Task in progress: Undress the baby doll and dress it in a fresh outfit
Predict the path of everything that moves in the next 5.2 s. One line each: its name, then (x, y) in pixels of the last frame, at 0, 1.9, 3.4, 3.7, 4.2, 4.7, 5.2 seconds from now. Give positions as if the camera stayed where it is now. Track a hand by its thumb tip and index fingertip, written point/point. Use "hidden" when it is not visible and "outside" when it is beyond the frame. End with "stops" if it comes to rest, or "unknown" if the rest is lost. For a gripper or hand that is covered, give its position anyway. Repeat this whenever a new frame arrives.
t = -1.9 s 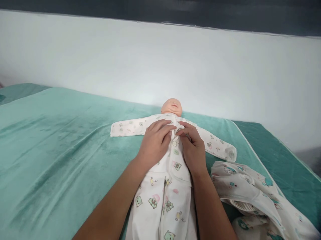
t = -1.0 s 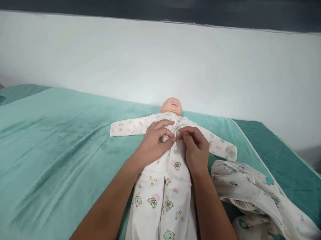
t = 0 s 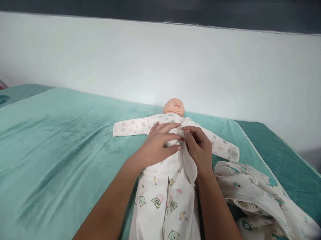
white baby shirt with green bear print: (178, 152) (144, 145) (144, 147) (144, 149) (144, 148) (141, 149) (144, 149)
left hand: (180, 144)/(184, 143) (148, 125)/(155, 117) (147, 128)/(155, 118) (147, 128)/(155, 119) (148, 126)/(154, 119) (149, 125)/(153, 122) (144, 128)/(150, 119)

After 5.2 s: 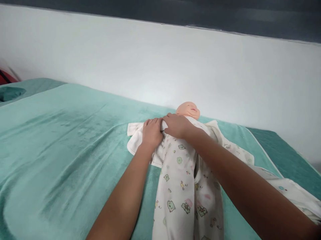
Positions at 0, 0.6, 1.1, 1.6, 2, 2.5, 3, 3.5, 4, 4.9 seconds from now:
baby doll: (186, 130) (198, 133) (194, 135) (190, 132) (190, 132) (186, 131) (181, 130) (182, 130) (175, 126) (173, 129)
white baby shirt with green bear print: (157, 151) (161, 150) (163, 149) (161, 148) (234, 161) (237, 162) (235, 159) (233, 162) (235, 161) (229, 162)
left hand: (158, 129)/(164, 121) (155, 130)/(163, 120) (158, 127)/(161, 120) (148, 127)/(151, 118) (194, 136)/(202, 131) (213, 144)/(212, 140) (207, 138)/(208, 135) (212, 143)/(211, 142) (201, 128)/(204, 128) (204, 137)/(207, 133)
right hand: (167, 129)/(166, 125) (178, 125)/(172, 121) (172, 125)/(169, 123) (218, 138)/(215, 130) (223, 140)/(218, 137) (226, 141)/(221, 141) (230, 142)/(226, 141) (220, 138)/(218, 138) (230, 143)/(225, 139) (232, 137)/(230, 133)

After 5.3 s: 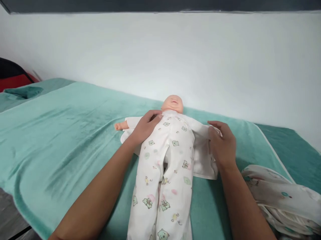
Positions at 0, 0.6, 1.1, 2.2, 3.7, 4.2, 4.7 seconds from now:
white baby pants with green bear print: (163, 175) (167, 184) (166, 196) (166, 192) (159, 204) (159, 212) (164, 238)
left hand: (163, 114)/(165, 113) (175, 122)/(164, 125) (164, 125)/(151, 134) (150, 147)/(146, 145) (148, 202)/(140, 190) outside/(143, 201) outside/(145, 236)
right hand: (210, 127)/(208, 122) (176, 134)/(182, 121) (181, 136)/(195, 146) (178, 168)/(185, 161) (171, 215)/(180, 206) outside/(180, 215) outside

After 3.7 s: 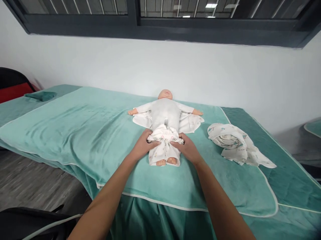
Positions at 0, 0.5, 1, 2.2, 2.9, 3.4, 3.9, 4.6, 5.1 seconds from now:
white baby pants with green bear print: (165, 145) (165, 148) (169, 157) (161, 137) (152, 138) (145, 127) (141, 145) (142, 135) (148, 142)
left hand: (159, 140)/(153, 138) (162, 171)/(157, 139) (165, 163)/(160, 150) (151, 101)/(149, 92) (128, 100)/(121, 97) (115, 55)/(119, 60) (143, 128)/(143, 120) (130, 125)/(132, 119) (151, 115)/(150, 122)
right hand: (171, 140)/(176, 140) (170, 172)/(176, 144) (178, 163)/(182, 158) (149, 97)/(171, 94) (159, 87)/(178, 96) unknown

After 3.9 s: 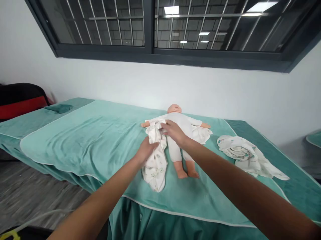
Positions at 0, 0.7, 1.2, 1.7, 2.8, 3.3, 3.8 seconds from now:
baby doll: (179, 127) (179, 127) (179, 127) (180, 127) (138, 112) stops
white baby shirt with green bear print: (199, 134) (199, 134) (199, 134) (199, 134) (199, 134) (199, 134) (177, 133)
white baby pants with green bear print: (155, 157) (155, 147) (161, 154) stops
left hand: (161, 141)/(159, 133) (147, 137)/(148, 131) (166, 128)/(165, 135) unknown
right hand: (160, 122)/(162, 125) (165, 153)/(172, 156) (182, 114)/(186, 110) (174, 109)/(176, 112) unknown

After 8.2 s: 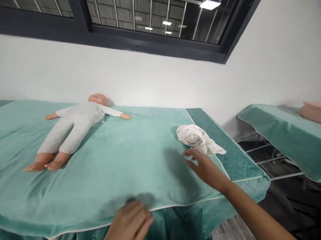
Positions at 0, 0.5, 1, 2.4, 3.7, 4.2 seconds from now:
white baby shirt with teal print: (200, 140) (200, 137) (177, 138) (149, 143) (142, 136) (143, 149)
white baby pants with teal print: (193, 139) (189, 137) (183, 146) hidden (193, 162) (193, 162)
right hand: (186, 160)/(183, 158) (185, 134)/(184, 135) (179, 130)/(178, 132) unknown

